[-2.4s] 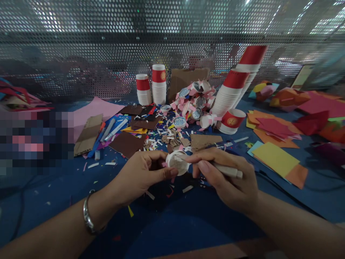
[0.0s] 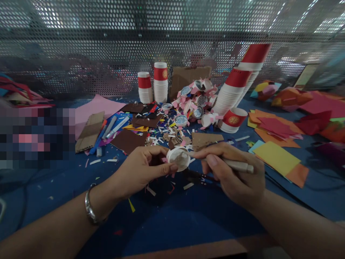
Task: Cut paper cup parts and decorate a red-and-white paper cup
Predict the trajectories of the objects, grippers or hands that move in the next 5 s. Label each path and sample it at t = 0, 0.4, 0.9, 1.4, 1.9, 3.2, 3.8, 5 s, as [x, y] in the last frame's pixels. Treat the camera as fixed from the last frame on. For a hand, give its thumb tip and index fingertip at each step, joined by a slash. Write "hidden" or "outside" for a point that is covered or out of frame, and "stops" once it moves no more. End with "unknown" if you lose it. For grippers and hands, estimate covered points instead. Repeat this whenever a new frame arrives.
white paper cup base: [178, 159] [175, 152] [176, 154] [176, 153] [176, 153] [180, 154] [178, 152] [170, 168]
beige craft knife: [227, 163] [228, 163] [226, 162] [225, 163] [227, 165] [221, 176] [240, 159] [209, 148]
left hand: [181, 167]/[177, 166] [178, 160]/[174, 159] [178, 162]/[174, 162] [179, 162]/[174, 161] [178, 159]/[176, 159] [182, 163]/[178, 165] [179, 161]/[176, 162] [176, 156]/[176, 166]
right hand: [207, 156]/[194, 157] [207, 155]/[196, 156] [206, 156]/[194, 158] [206, 157]/[195, 160] [205, 159]/[195, 163] [203, 169]/[190, 173] [218, 149]/[207, 146] [194, 150]/[192, 142]

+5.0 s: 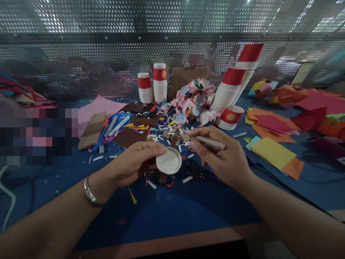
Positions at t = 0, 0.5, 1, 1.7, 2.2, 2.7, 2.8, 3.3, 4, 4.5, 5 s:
white paper cup base: [169, 160] [178, 168] [169, 151] [155, 134] [166, 115] hidden hidden hidden hidden hidden hidden
beige craft knife: [206, 142] [201, 148] [203, 140] [181, 162] [188, 159] [193, 148] [192, 148] [192, 156] [202, 157] [192, 149] [176, 180]
left hand: [174, 149]/[175, 159] [182, 162]/[179, 162] [171, 143]/[163, 133] [155, 132]/[147, 127] [166, 114]/[161, 110] [191, 85]/[189, 75] [182, 92]/[179, 83] [165, 152]/[166, 130] [185, 170]/[183, 160] [125, 120]/[120, 114] [145, 157]/[146, 150]
right hand: [191, 144]/[190, 137] [188, 153]/[183, 146] [191, 144]/[187, 138] [179, 163]/[164, 155] [182, 159]/[172, 155] [186, 150]/[177, 143] [186, 151]/[176, 144] [182, 158]/[173, 153] [189, 163]/[181, 149] [181, 156]/[176, 143] [167, 195]/[159, 175]

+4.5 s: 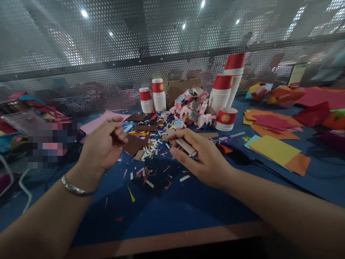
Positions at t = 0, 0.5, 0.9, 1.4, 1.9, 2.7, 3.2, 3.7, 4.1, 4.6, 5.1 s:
beige craft knife: [182, 145] [171, 176] [168, 178] [172, 176] [176, 172] [177, 172] [175, 169] [172, 166] [168, 163] [169, 161] [170, 171]
dark brown paper sheet: [133, 145] [133, 145] [133, 145] [133, 144] [140, 146] [151, 149] [149, 145] stops
red-and-white paper cup: hidden hidden hidden hidden hidden hidden hidden hidden hidden [140, 86] [158, 120]
nested red-and-white paper cups: [145, 95] [145, 95] [145, 95] [145, 95] [145, 95] [145, 95] [145, 95] [144, 94] [143, 94] [137, 79] [150, 114]
left hand: [126, 124]/[121, 119] [145, 158]/[146, 152] [142, 162]/[140, 158] [133, 147]/[128, 137] unknown
right hand: [173, 151]/[168, 141] [162, 189]/[156, 173] [163, 201]/[157, 179] [166, 194]/[161, 177] [170, 187]/[166, 174] [172, 185]/[167, 174] [171, 185]/[166, 173] [172, 184]/[169, 176] [171, 185]/[170, 178] [170, 183]/[169, 176] [170, 180]/[165, 172]

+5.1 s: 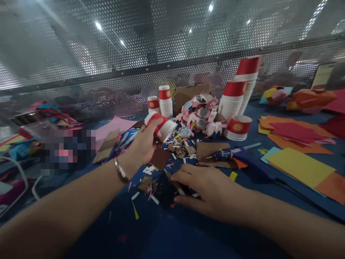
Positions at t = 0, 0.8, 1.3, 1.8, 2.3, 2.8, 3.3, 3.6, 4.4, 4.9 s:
red-and-white paper cup: [165, 129] [185, 170] [176, 169] [182, 144] [178, 156] [169, 149] [157, 141] [156, 142] [159, 142] [164, 145]
nested red-and-white paper cups: [157, 124] [167, 174] [159, 167] [144, 137] [142, 145] [140, 140] stops
dark-handled scissors: hidden hidden hidden [207, 191] [207, 191] [207, 191] [207, 191] [207, 188] [203, 182] [195, 196]
left hand: [166, 118]/[164, 121] [172, 159]/[172, 166] [164, 149]/[168, 156] [145, 138]/[135, 133] [153, 147]/[146, 134] [168, 158]/[163, 145] [156, 145]/[149, 136] [158, 148]/[149, 136] [157, 147]/[150, 135] [163, 150]/[156, 138]
right hand: [177, 197]/[172, 185] [189, 163]/[190, 162] [183, 160]/[192, 164] [192, 143]/[205, 145] [188, 150]/[197, 149] [187, 151]/[190, 154] [204, 191]/[208, 190] [214, 195]/[213, 193] [205, 186]/[206, 183] [196, 179]/[200, 179]

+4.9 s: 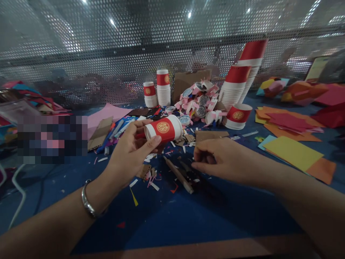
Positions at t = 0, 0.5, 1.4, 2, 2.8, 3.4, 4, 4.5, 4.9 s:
red-and-white paper cup: [163, 130] [161, 126] [171, 134] [173, 133] [176, 134] [169, 128] [173, 131] stops
dark-handled scissors: [198, 180] [194, 169] [192, 130] [196, 129] [195, 122] [176, 122] [167, 127] [168, 128] [171, 131]
left hand: [163, 135]/[154, 123] [160, 134]/[150, 122] [169, 141]/[158, 129] [170, 146]/[160, 131] [170, 140]/[166, 132] [167, 139]/[158, 125] [172, 144]/[157, 133] [173, 148]/[156, 134] [171, 149]/[158, 132]
right hand: [195, 165]/[199, 166] [206, 177]/[207, 175] [193, 141]/[203, 142] [202, 130]/[196, 132] [187, 136]/[190, 140] [182, 137]/[186, 153] [174, 142]/[190, 166] [174, 140]/[185, 164] [176, 142]/[177, 165]

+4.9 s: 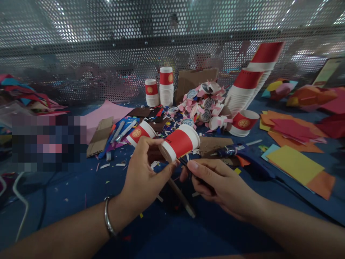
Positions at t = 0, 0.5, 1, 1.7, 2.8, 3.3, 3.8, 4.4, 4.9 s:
red-and-white paper cup: [180, 143] [185, 148] [186, 142] [186, 143] [188, 140] [189, 143] [192, 144] [191, 141] [190, 142]
dark-handled scissors: [191, 171] [193, 176] [194, 169] [190, 168] [187, 164] [188, 167] [190, 169] [188, 166] [190, 169]
left hand: [178, 163]/[165, 145] [179, 166]/[170, 149] [184, 159]/[168, 146] [184, 159]/[170, 152] [179, 150]/[176, 144] [180, 154]/[175, 147] [186, 164]/[178, 151] [180, 152]/[179, 145] [182, 157]/[175, 149]
right hand: [185, 160]/[185, 182] [184, 158]/[185, 181] [187, 151]/[187, 172] [186, 153]/[191, 174] [187, 155]/[190, 176] [188, 159]/[193, 180] [190, 163]/[196, 182] [189, 159]/[192, 179] [190, 162]/[197, 182]

